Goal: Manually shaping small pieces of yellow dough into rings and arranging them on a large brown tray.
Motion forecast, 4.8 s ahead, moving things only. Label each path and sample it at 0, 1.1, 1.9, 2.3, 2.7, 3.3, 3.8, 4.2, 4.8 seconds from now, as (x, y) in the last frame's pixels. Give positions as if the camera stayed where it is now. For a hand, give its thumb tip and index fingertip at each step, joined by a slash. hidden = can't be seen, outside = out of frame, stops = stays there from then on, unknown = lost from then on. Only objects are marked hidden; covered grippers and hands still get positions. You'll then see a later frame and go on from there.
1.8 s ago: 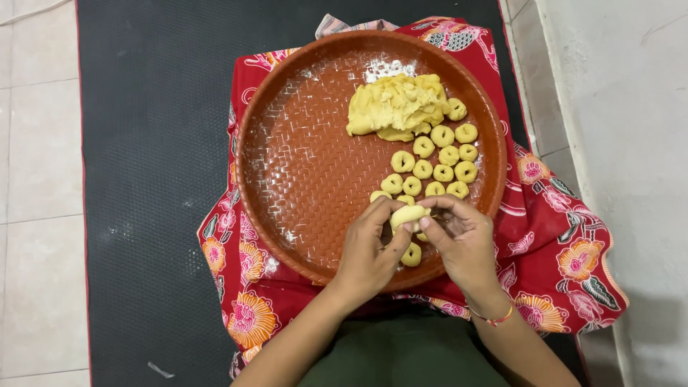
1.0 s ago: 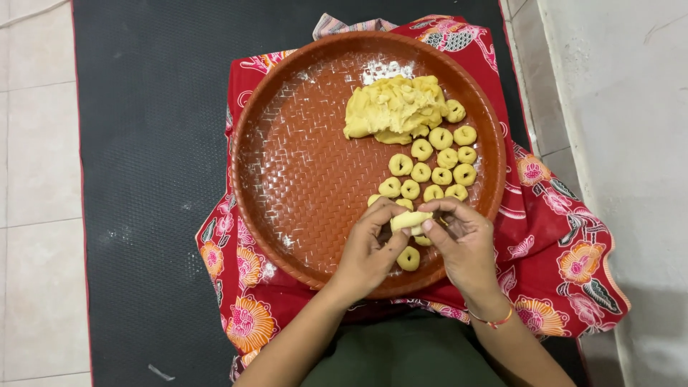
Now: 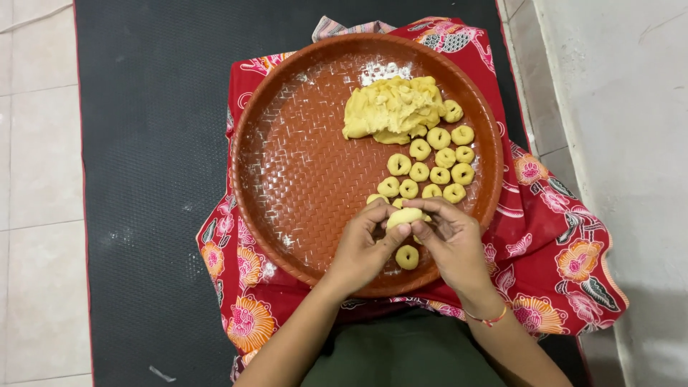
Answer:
small yellow dough piece (ring): (405, 218) (391, 185) (392, 194) (387, 215) (398, 238) (395, 277) (397, 289) (399, 265) (393, 233)
left hand: (410, 226)/(408, 229) (383, 185)/(399, 205) (379, 193)/(401, 203) (376, 203)/(392, 219) (405, 254)/(398, 251) (394, 271)/(402, 285) (403, 294)/(398, 291) (402, 268)/(405, 261) (354, 232)/(356, 207)
right hand: (409, 224)/(406, 204) (397, 196)/(402, 183) (401, 190)/(393, 184) (395, 216)/(389, 197) (402, 237)/(396, 224) (403, 271)/(398, 252) (405, 275)/(399, 257) (412, 259)/(408, 240) (402, 225)/(402, 206)

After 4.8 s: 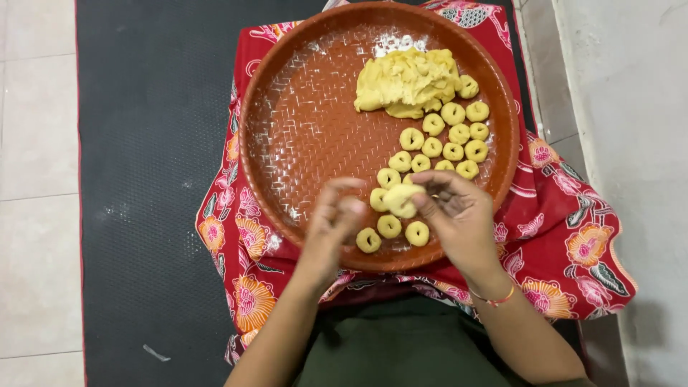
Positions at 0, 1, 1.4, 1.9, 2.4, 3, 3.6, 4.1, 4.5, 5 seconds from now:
small yellow dough piece (ring): (402, 199) (357, 217) (349, 215) stops
ragged yellow dough chunk: hidden hidden hidden hidden (419, 104) (488, 68) (451, 106) (447, 100) (444, 94) (466, 87)
left hand: (360, 203)/(362, 180) (358, 216)/(349, 198) (397, 134)/(390, 78) (411, 118)/(409, 95) (404, 112)/(416, 88) (406, 109)/(414, 87) (419, 119)/(411, 72) (429, 112)/(416, 78) (419, 105)/(421, 81) (421, 106)/(418, 83)
right hand: (410, 197)/(411, 179) (429, 113)/(427, 89) (424, 105)/(417, 72) (422, 100)/(411, 86) (412, 109)/(417, 109) (497, 36)/(491, 52) (427, 115)/(433, 81) (433, 98)/(430, 91) (433, 82)/(427, 104) (467, 76)/(465, 95)

